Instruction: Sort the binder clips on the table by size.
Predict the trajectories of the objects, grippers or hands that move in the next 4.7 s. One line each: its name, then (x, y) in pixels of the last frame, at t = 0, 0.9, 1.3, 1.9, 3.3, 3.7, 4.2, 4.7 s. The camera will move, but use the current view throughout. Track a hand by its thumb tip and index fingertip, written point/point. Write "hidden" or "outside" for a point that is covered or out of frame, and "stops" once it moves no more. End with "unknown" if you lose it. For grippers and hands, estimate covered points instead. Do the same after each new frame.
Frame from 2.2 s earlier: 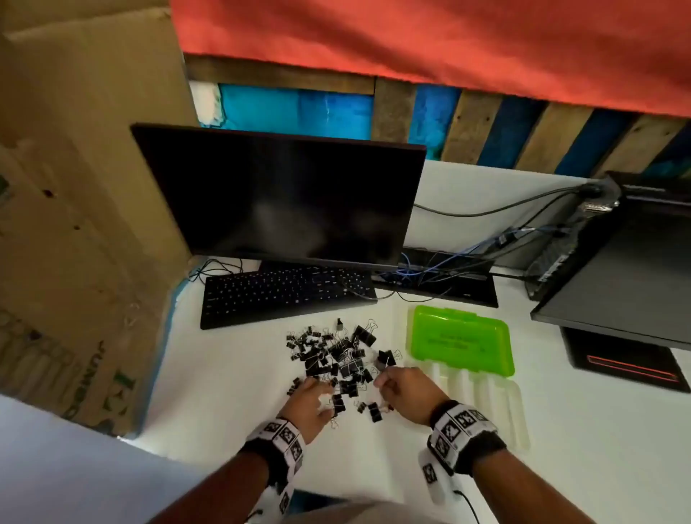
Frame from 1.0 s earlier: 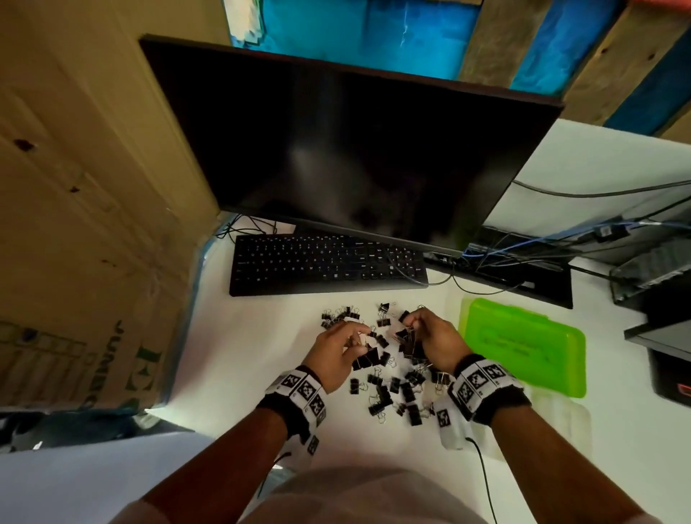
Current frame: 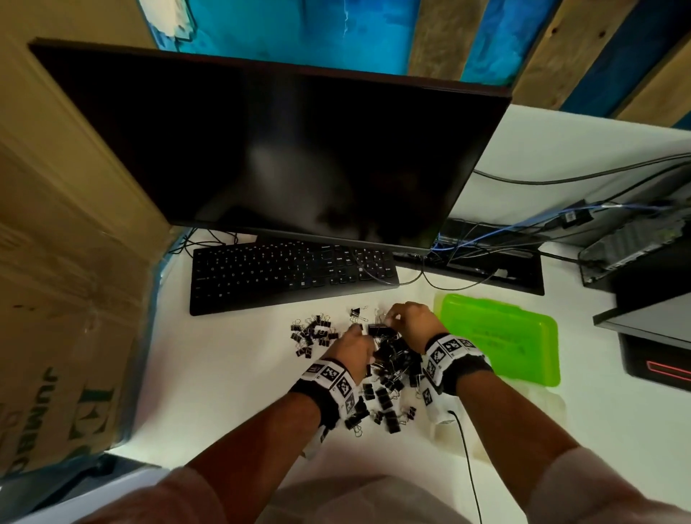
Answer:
left hand: (362, 355)/(370, 356) (397, 388)/(396, 357) (387, 381)/(390, 379) (388, 373)/(391, 373) (355, 400)/(366, 398) (366, 391)/(369, 400) (364, 394)/(368, 406) (242, 400)/(250, 403)
right hand: (388, 321)/(387, 321) (389, 341)/(371, 303) (393, 339)/(392, 331) (386, 335)/(371, 302) (400, 399)/(404, 403) (398, 391)/(401, 396) (413, 393)/(415, 397) (305, 390)/(310, 390)

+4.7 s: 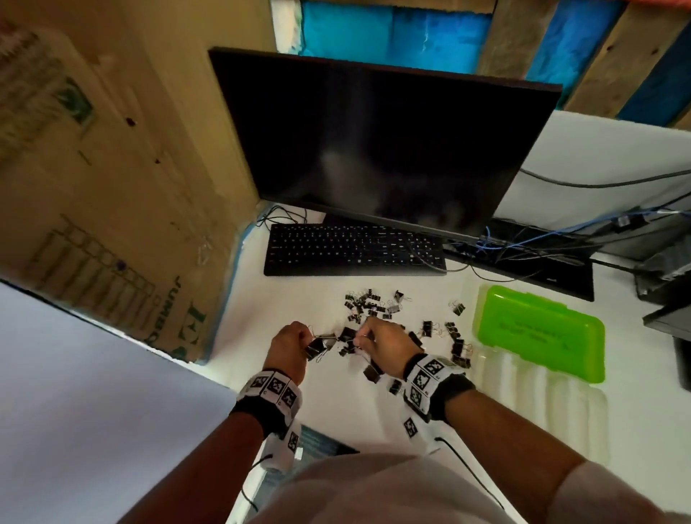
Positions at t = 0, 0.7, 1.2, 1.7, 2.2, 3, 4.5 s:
large black binder clip: hidden hidden hidden (373, 369) (333, 371) (326, 362) (313, 336)
left hand: (302, 340)/(309, 341) (303, 350)/(312, 338) (397, 397)/(400, 372) (332, 356)/(336, 343) (317, 342)/(326, 333) (324, 361)/(324, 353) (334, 345)/(312, 318)
right hand: (356, 337)/(360, 338) (368, 349)/(351, 348) (428, 386)/(422, 377) (375, 356)/(382, 360) (374, 346)/(365, 349) (404, 358)/(406, 320) (420, 357)/(412, 336)

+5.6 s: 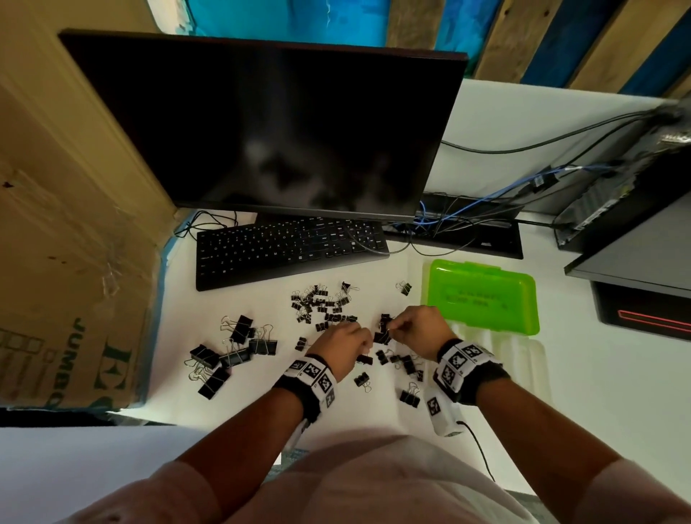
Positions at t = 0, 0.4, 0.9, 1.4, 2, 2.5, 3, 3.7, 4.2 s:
medium black binder clip: hidden hidden hidden (407, 328) (410, 337) (412, 344) (417, 322) (423, 324) (423, 333)
left hand: (359, 344)/(366, 346) (383, 324)/(398, 313) (339, 339)/(342, 339) (283, 385)/(287, 367) (383, 365)/(391, 335) (405, 388)/(410, 386) (407, 349)/(410, 330) (403, 377)/(411, 369) (408, 404)/(411, 376)
right hand: (394, 331)/(390, 329) (431, 336)/(427, 334) (372, 347)/(366, 345) (313, 381)/(304, 373) (415, 339)/(404, 325) (420, 331)/(411, 332) (419, 330)/(411, 316) (428, 325)/(419, 307) (430, 329)/(419, 319)

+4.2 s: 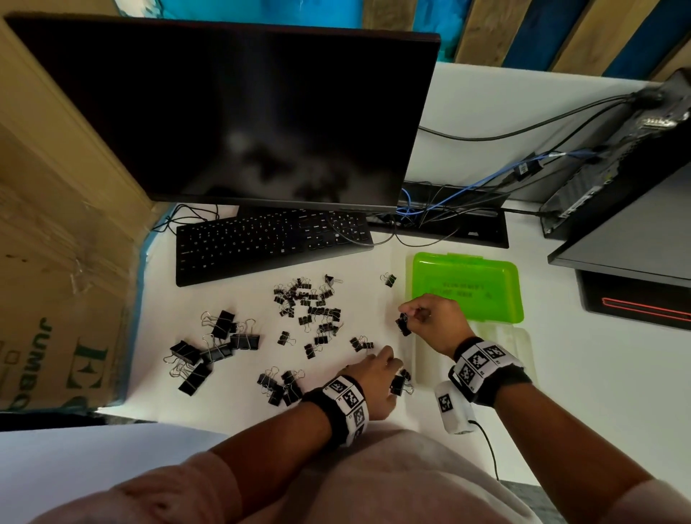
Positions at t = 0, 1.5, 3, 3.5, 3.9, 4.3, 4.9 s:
medium black binder clip: (397, 385) (374, 397) hidden hidden hidden hidden hidden
left hand: (391, 396)/(394, 368) (368, 400)/(367, 375) (292, 427)/(268, 361) (300, 433)/(275, 355) (307, 431)/(279, 354) (308, 424)/(279, 353) (302, 413)/(278, 356)
right hand: (412, 321)/(401, 311) (403, 401)/(389, 396) (291, 395)/(281, 394) (337, 310)/(323, 312) (341, 293)/(322, 275) (324, 313)/(316, 312) (316, 370)/(293, 374)

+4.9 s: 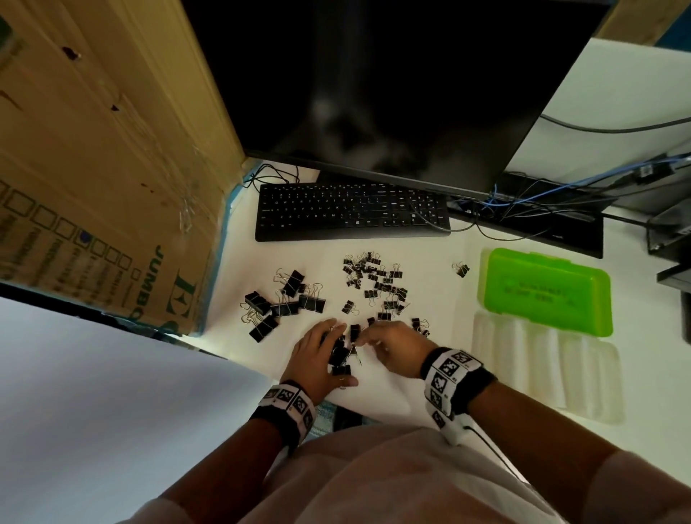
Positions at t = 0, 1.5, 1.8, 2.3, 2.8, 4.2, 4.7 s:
left hand: (360, 381)/(342, 323) (403, 352)/(413, 344) (419, 379)/(423, 358) (404, 323)/(434, 304) (414, 322)/(426, 308) (361, 306)/(365, 271) (376, 299)/(385, 285)
right hand: (380, 344)/(356, 343) (438, 366)/(431, 366) (435, 378)/(430, 376) (430, 328)/(431, 323) (461, 361)/(446, 358) (425, 342)/(416, 348) (425, 320)/(412, 318)

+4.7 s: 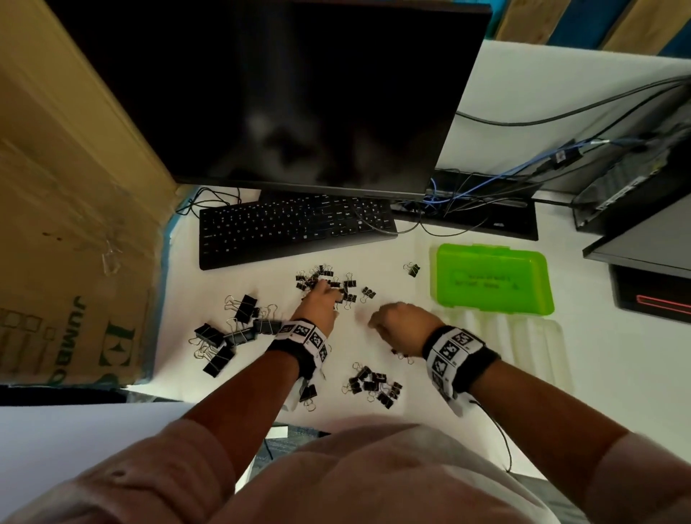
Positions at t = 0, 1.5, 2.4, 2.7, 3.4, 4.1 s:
left hand: (332, 312)/(340, 296) (369, 369)/(376, 361) (320, 302)/(318, 278) (325, 288)/(333, 266) (391, 286)/(399, 267) (384, 340)/(385, 338)
right hand: (381, 326)/(369, 326) (406, 372)/(394, 368) (387, 316)/(383, 309) (405, 305)/(397, 308) (410, 286)/(407, 270) (411, 295)/(401, 298)

